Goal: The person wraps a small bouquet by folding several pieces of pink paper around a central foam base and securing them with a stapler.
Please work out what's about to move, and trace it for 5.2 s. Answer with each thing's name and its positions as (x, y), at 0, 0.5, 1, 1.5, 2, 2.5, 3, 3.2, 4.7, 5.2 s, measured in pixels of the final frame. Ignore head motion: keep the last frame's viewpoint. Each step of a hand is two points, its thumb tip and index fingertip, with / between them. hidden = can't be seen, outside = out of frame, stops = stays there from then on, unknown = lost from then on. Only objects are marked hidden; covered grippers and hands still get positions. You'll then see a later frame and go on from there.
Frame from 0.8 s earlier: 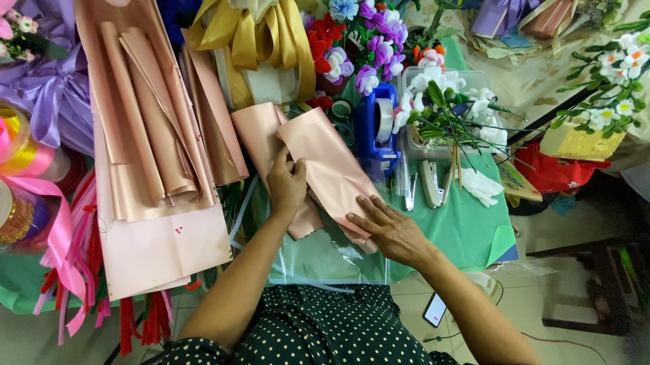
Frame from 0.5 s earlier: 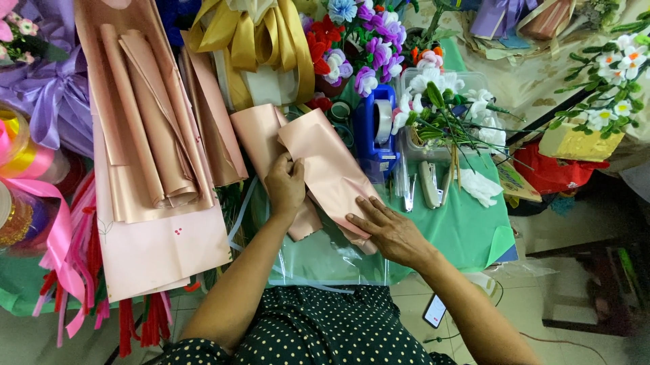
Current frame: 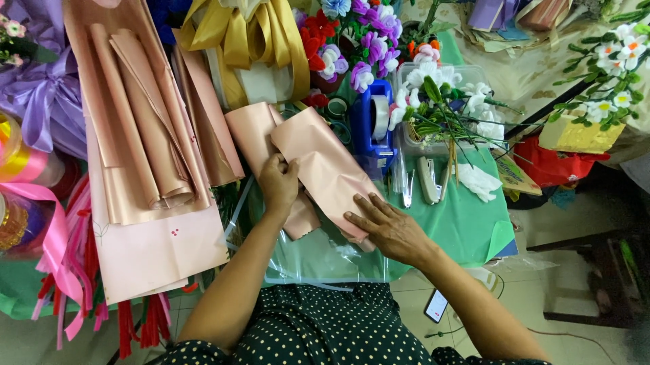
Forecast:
folded rose-pink wrapping paper sheet: (327, 174) (330, 177) (330, 198) (337, 208) (357, 212) (371, 227) (369, 227) (368, 230) (368, 235) (358, 254)
left hand: (295, 162)/(288, 161) (327, 187)/(319, 198) (316, 209)/(311, 208) (317, 221)/(309, 224) (333, 237)/(316, 243) (337, 248)/(320, 252) (332, 252)/(347, 238) (334, 254)/(346, 230) (343, 270)/(360, 237) (330, 254)/(364, 239)
right hand: (368, 234)/(346, 215) (355, 256)/(348, 215) (361, 201)/(364, 190) (358, 186)/(360, 188) (403, 172)/(399, 176) (431, 198)/(429, 188) (417, 193)/(418, 182) (419, 197)/(423, 187) (399, 202)/(392, 201) (380, 206)/(375, 203)

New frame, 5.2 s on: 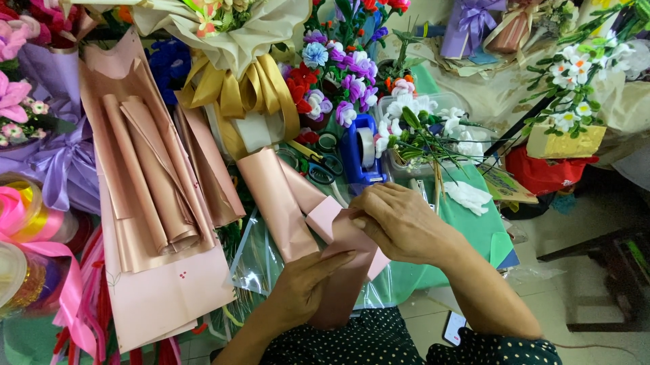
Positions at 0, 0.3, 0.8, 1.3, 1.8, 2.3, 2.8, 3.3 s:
folded rose-pink wrapping paper sheet: (344, 266) (344, 264) (341, 244) (336, 249) (329, 233) (328, 234) (333, 239) (329, 229)
left hand: (321, 270)/(350, 252) (327, 267)/(351, 248) (311, 260)/(327, 232) (314, 249)/(319, 217) (309, 233)/(318, 205) (300, 234)/(317, 210) (301, 238)/(316, 214) (299, 230)/(316, 209)
right hand: (356, 218)/(354, 216) (360, 207)/(360, 209) (392, 186)/(401, 195) (346, 190)/(346, 184) (349, 211)/(349, 218) (351, 198)/(353, 203) (359, 177)/(355, 177) (348, 175)/(346, 175)

